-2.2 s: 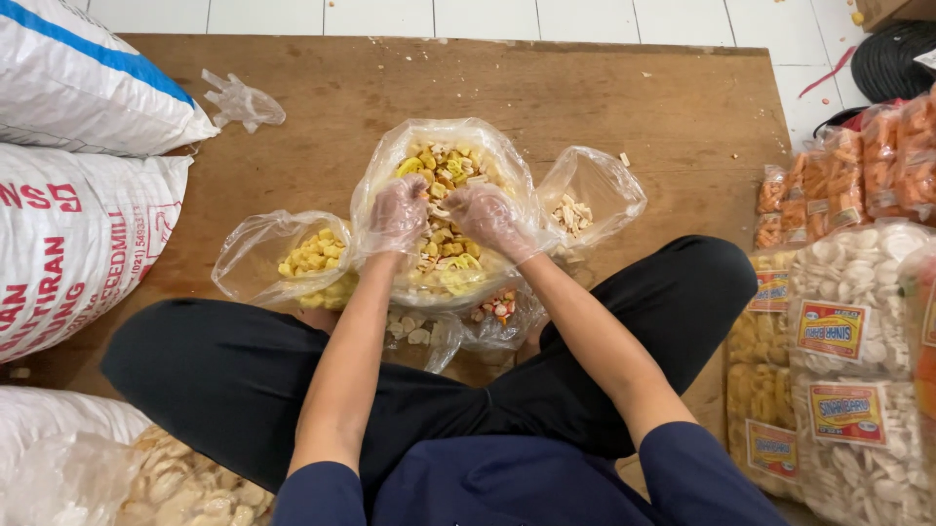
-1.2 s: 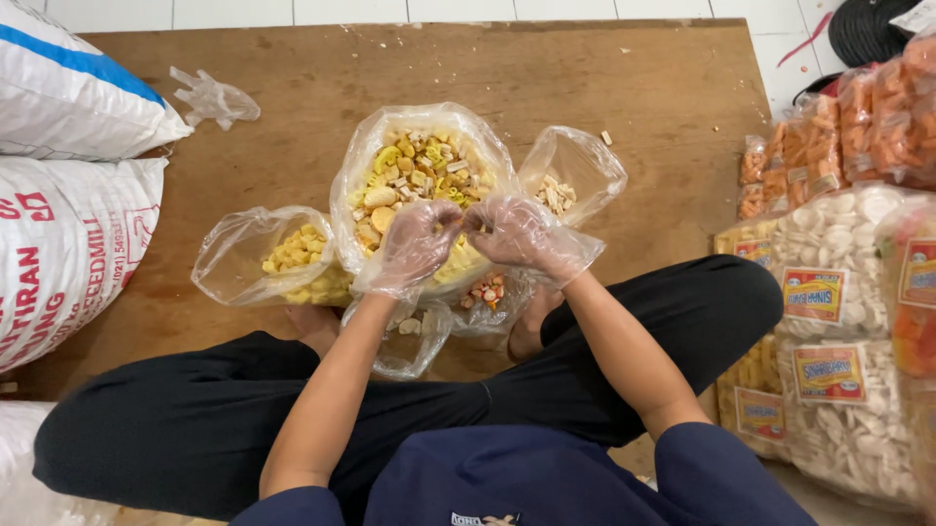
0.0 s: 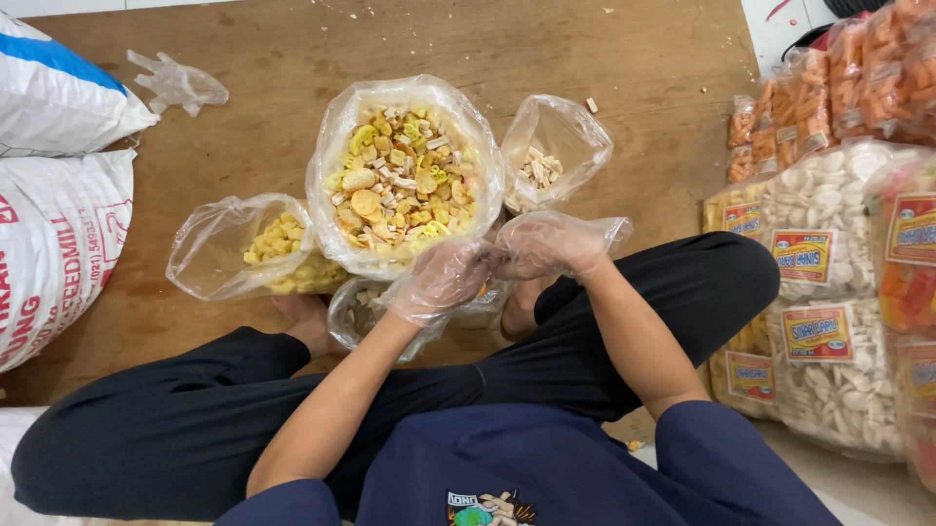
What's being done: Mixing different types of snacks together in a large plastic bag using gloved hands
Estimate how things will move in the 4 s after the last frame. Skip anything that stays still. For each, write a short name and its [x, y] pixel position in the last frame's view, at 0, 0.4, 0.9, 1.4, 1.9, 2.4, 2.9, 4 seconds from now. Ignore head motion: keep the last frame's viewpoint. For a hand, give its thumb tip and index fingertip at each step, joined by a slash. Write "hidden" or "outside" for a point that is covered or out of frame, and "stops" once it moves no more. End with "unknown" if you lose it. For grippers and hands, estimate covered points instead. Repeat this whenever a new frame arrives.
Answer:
handful of red-and-white snack pieces: hidden hidden hidden hidden hidden hidden [415, 174] [440, 195]
left hand: [484, 258]/[489, 259] [453, 224]/[457, 228] [381, 189]/[392, 198] [367, 190]/[367, 201] [392, 186]/[396, 191] [402, 190]/[409, 187] [403, 184]/[407, 188] [451, 200]/[450, 194]
right hand: [493, 272]/[509, 261] [471, 241]/[477, 238] [445, 201]/[435, 197] [440, 203]/[441, 206] [438, 203]/[444, 215] [433, 192]/[424, 190] [423, 186]/[416, 183] [443, 211]/[439, 201]

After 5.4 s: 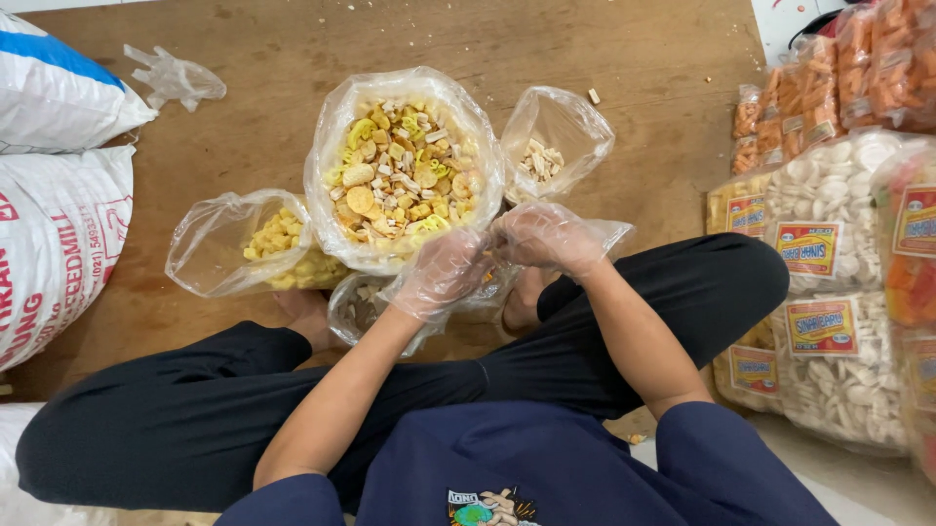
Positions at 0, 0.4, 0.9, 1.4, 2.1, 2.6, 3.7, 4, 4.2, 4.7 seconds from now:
handful of white snack sticks: hidden hidden hidden hidden hidden hidden [409, 156] [431, 159] [465, 147] [565, 108]
left hand: [488, 265]/[480, 253] [452, 237]/[446, 231] [389, 194]/[383, 191] [388, 187]/[395, 179] [383, 189]/[381, 192] [394, 190]/[405, 182] [404, 168]/[399, 152] [428, 165]/[430, 156] [464, 157]/[462, 152] [565, 126]/[554, 123]
right hand: [495, 254]/[502, 248] [478, 237]/[484, 230] [430, 192]/[426, 185] [408, 195]/[402, 184] [416, 194]/[410, 187] [426, 183]/[418, 174] [416, 171]/[412, 165] [428, 168]/[431, 160] [472, 158]/[470, 147] [570, 119]/[571, 109]

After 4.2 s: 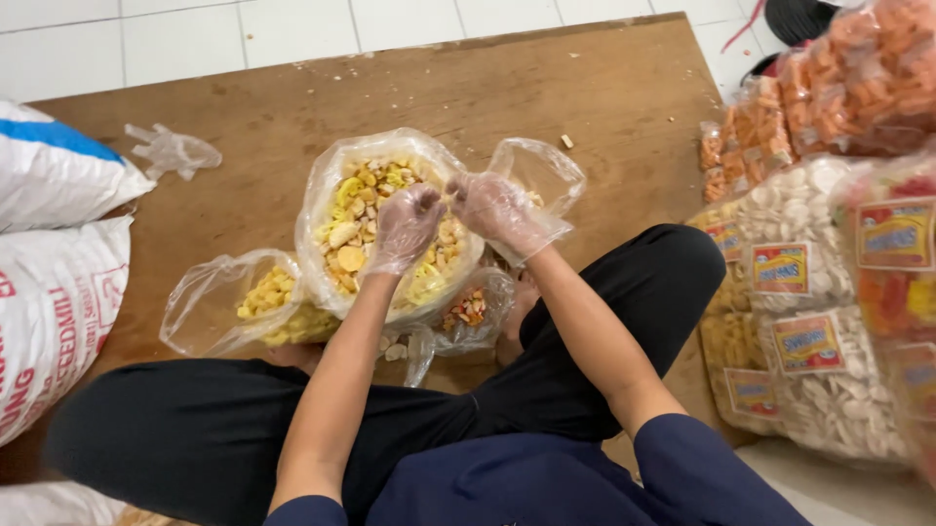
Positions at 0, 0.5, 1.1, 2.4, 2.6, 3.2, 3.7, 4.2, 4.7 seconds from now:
handful of white snack sticks: [445, 197] [532, 157] [544, 153] hidden hidden hidden hidden hidden hidden
left hand: [444, 206]/[442, 201] [534, 172]/[525, 170] [545, 160]/[539, 160] [358, 252]/[361, 249] [352, 250]/[360, 246] [361, 245]/[364, 255] [361, 252]/[362, 238] [368, 246]/[368, 225] [364, 242]/[365, 233]
right hand: [452, 206]/[449, 196] [537, 166]/[537, 157] [553, 161]/[549, 149] [377, 235]/[382, 219] [371, 234]/[382, 221] [374, 244]/[377, 231] [391, 229]/[387, 226] [399, 203]/[393, 197] [399, 208]/[394, 200]

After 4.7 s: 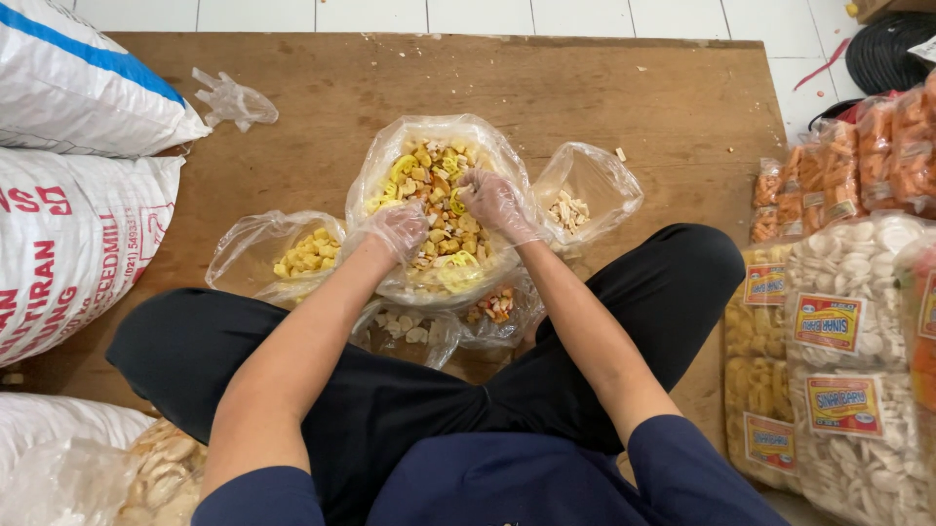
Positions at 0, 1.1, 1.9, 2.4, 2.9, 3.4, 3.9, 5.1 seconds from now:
handful of white snack sticks: hidden [460, 177] [618, 154] [630, 161] [633, 159] [633, 158] hidden hidden
left hand: [418, 225]/[419, 216] [477, 181]/[470, 188] [604, 161]/[603, 161] [612, 165]/[611, 166] [620, 160]/[623, 160] [618, 157]/[621, 154] [577, 166]/[581, 166] [427, 256]/[430, 253]
right hand: [458, 196]/[454, 188] [453, 183]/[456, 181] [625, 165]/[627, 154] [638, 170]/[644, 159] [642, 168]/[645, 158] [645, 167]/[647, 153] [611, 162]/[615, 154] [442, 233]/[437, 219]

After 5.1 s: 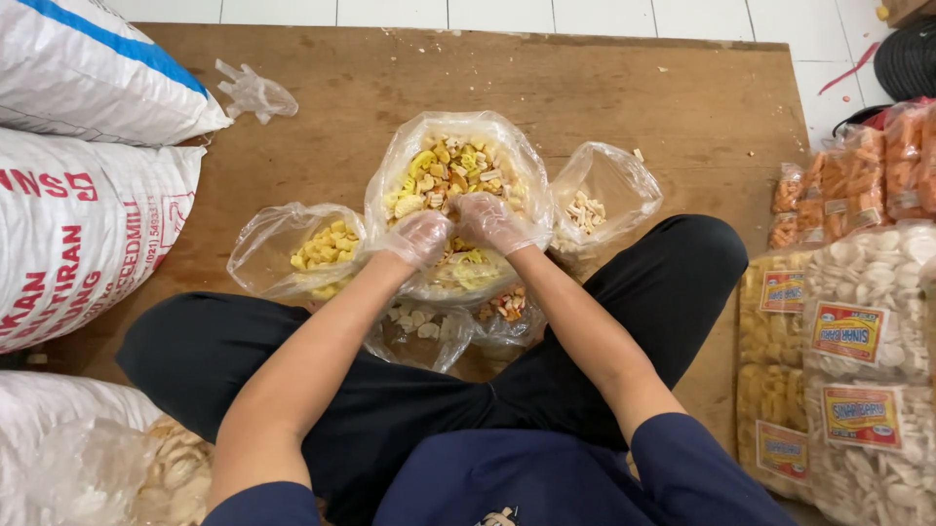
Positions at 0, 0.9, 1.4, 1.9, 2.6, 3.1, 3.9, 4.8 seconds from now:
handful of yellow snack puffs: hidden hidden [459, 214] [417, 201] [324, 234] [325, 236] [325, 234] hidden
left hand: [440, 252]/[443, 249] [456, 244]/[452, 245] [463, 236]/[453, 244] [418, 210]/[407, 213] [292, 254]/[294, 256] [286, 250]/[292, 250] [298, 244]/[302, 245] [404, 182]/[398, 194]
right hand: [455, 229]/[451, 215] [460, 236]/[458, 220] [462, 219]/[462, 216] [423, 207]/[419, 198] [337, 243]/[334, 228] [333, 238]/[331, 223] [327, 241]/[325, 218] [452, 181]/[452, 166]

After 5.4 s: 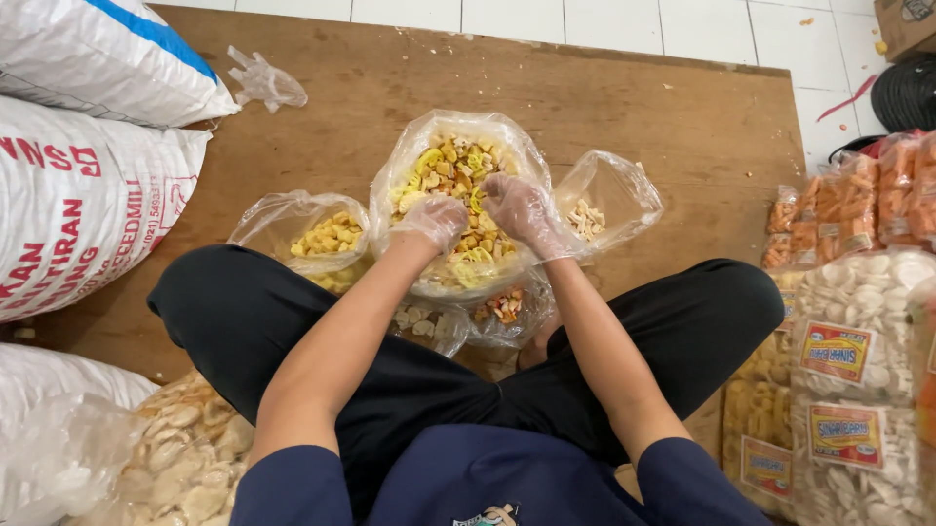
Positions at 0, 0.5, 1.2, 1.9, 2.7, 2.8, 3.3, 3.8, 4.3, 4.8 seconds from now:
handful of yellow snack puffs: hidden hidden hidden [430, 203] [374, 195] [354, 197] [321, 211] [313, 218] [322, 213] hidden
left hand: [456, 233]/[451, 241] [451, 233]/[450, 246] [455, 225]/[446, 240] [449, 208]/[440, 226] [386, 218]/[373, 211] [373, 224]/[359, 216] [310, 231]/[301, 229] [285, 228]/[287, 230] [307, 222]/[308, 227] [375, 204]/[373, 208]
right hand: [476, 204]/[478, 194] [509, 209]/[510, 208] [491, 232]/[486, 231] [484, 219]/[487, 219] [428, 197]/[435, 185] [413, 200]/[421, 188] [340, 213]/[346, 203] [323, 229]/[327, 214] [334, 220]/[336, 210] [409, 180]/[413, 168]

